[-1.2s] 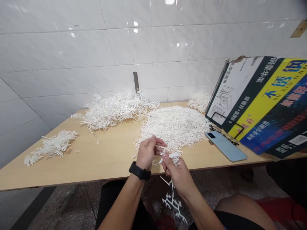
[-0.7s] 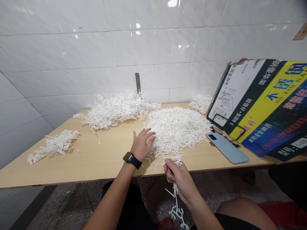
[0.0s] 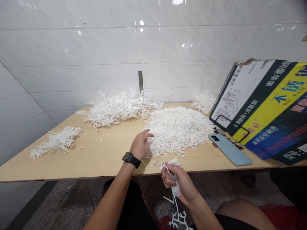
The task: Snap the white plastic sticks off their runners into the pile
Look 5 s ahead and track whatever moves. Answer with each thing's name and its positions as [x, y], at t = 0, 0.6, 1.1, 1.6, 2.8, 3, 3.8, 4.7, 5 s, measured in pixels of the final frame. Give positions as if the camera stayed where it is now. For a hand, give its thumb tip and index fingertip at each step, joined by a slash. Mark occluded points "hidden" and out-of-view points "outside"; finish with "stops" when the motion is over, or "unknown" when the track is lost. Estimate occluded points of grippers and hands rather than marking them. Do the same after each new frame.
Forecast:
white plastic branched runner: [175, 190] [174, 191] [177, 196] [176, 203] [177, 177] [177, 186] [179, 202] [174, 189] [174, 188]
left hand: [147, 137]/[153, 135] [161, 146]/[163, 155] [155, 142]/[159, 140] [142, 134]/[145, 138] [150, 147]/[153, 146] [166, 160]/[169, 156] [139, 135]/[142, 137] [146, 133]/[148, 135] [150, 140]/[154, 139]
right hand: [166, 163]/[165, 178] [161, 168]/[165, 188] [160, 167]/[164, 180] [157, 174]/[160, 190] [166, 163]/[163, 158] [162, 174]/[165, 172] [163, 172]/[165, 189] [162, 160]/[164, 176] [164, 158]/[162, 173]

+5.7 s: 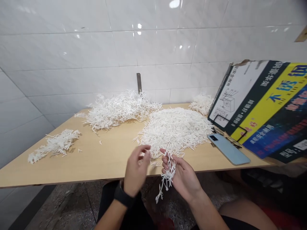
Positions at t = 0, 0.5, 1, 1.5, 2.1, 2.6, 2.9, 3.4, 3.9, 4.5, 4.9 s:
left hand: [148, 152]/[150, 147] [164, 167]/[164, 168] [166, 163]/[171, 162] [145, 137]/[149, 133] [148, 136]/[152, 135] [149, 139]/[154, 142] [151, 140]/[152, 136] [153, 142]/[158, 148] [146, 134]/[147, 132] [141, 130]/[146, 130] [143, 135]/[145, 132]
right hand: [174, 154]/[164, 152] [173, 161]/[168, 157] [163, 169]/[159, 171] [164, 166]/[162, 169] [165, 163]/[164, 169] [168, 159]/[170, 164] [171, 156]/[171, 156] [164, 162]/[166, 175] [167, 159]/[164, 160] [165, 153]/[162, 154] [166, 153]/[166, 151]

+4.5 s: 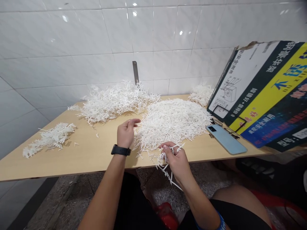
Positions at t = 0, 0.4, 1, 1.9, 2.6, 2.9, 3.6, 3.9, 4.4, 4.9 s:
white plastic branched runner: [167, 164] [166, 167] [166, 170] [166, 171] [168, 163] [166, 159] [166, 166] [165, 162] [164, 166] [167, 166]
left hand: [138, 122]/[143, 122] [140, 127]/[142, 124] [162, 148]/[161, 152] [164, 145]/[177, 150] [153, 129]/[157, 129] [163, 139]/[169, 138] [142, 125]/[144, 122] [160, 137]/[163, 134] [158, 136]/[164, 141] [142, 126]/[141, 121]
right hand: [163, 145]/[159, 146] [163, 145]/[163, 143] [164, 150]/[163, 153] [163, 155]/[161, 165] [168, 145]/[167, 146] [168, 143]/[166, 144] [166, 145]/[166, 146] [166, 142]/[167, 143] [163, 146]/[163, 154] [168, 147]/[168, 148]

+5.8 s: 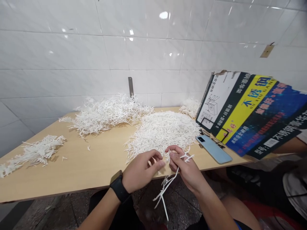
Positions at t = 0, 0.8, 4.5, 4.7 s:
white plastic branched runner: [172, 177] [169, 162] hidden hidden
bunch of white plastic sprigs: [14, 165] [14, 165] [47, 157] [49, 154]
left hand: [163, 161]/[160, 164] [153, 144]/[156, 142] [51, 155]/[51, 160] [54, 151]/[54, 156]
right hand: [171, 150]/[167, 152] [172, 152]/[169, 140] unknown

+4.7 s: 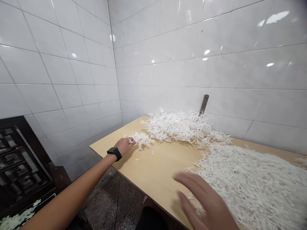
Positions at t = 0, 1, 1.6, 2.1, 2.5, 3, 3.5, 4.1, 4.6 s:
bunch of white plastic sprigs: [130, 141] hidden [152, 172] [197, 196] [202, 202] [185, 183] [185, 182] [184, 180] [187, 184]
small tangle of white plastic sprigs: [142, 139] [146, 132] stops
right hand: [180, 192]/[171, 177] [145, 128]/[145, 124] [166, 145]/[162, 140] [203, 199]/[202, 211] [204, 205]/[195, 200] outside/[196, 197] [211, 209]/[196, 192] [226, 157]/[219, 155] [236, 149]/[235, 152]

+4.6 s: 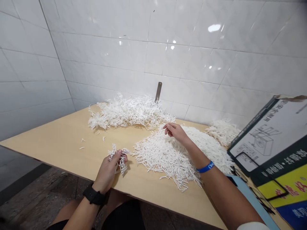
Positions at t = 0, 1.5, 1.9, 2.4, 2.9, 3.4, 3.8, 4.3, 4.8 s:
bunch of white plastic sprigs: [119, 158] [121, 159] [120, 157] [128, 156] [127, 158] [124, 161] [120, 155] [122, 158] [114, 157]
left hand: [124, 150]/[126, 159] [124, 150]/[132, 151] [124, 150]/[130, 152] [128, 158]/[134, 153] [130, 157]/[138, 152] [128, 155]/[134, 160] [122, 148]/[128, 151] [124, 150]/[132, 148] [119, 148]/[125, 155]
right hand: [167, 124]/[166, 127] [133, 169]/[131, 175] [124, 189]/[133, 191] [135, 163]/[135, 149] [130, 164]/[128, 159] [130, 165]/[134, 177] [135, 161]/[133, 169] [141, 156]/[135, 151] [127, 173]/[130, 182]

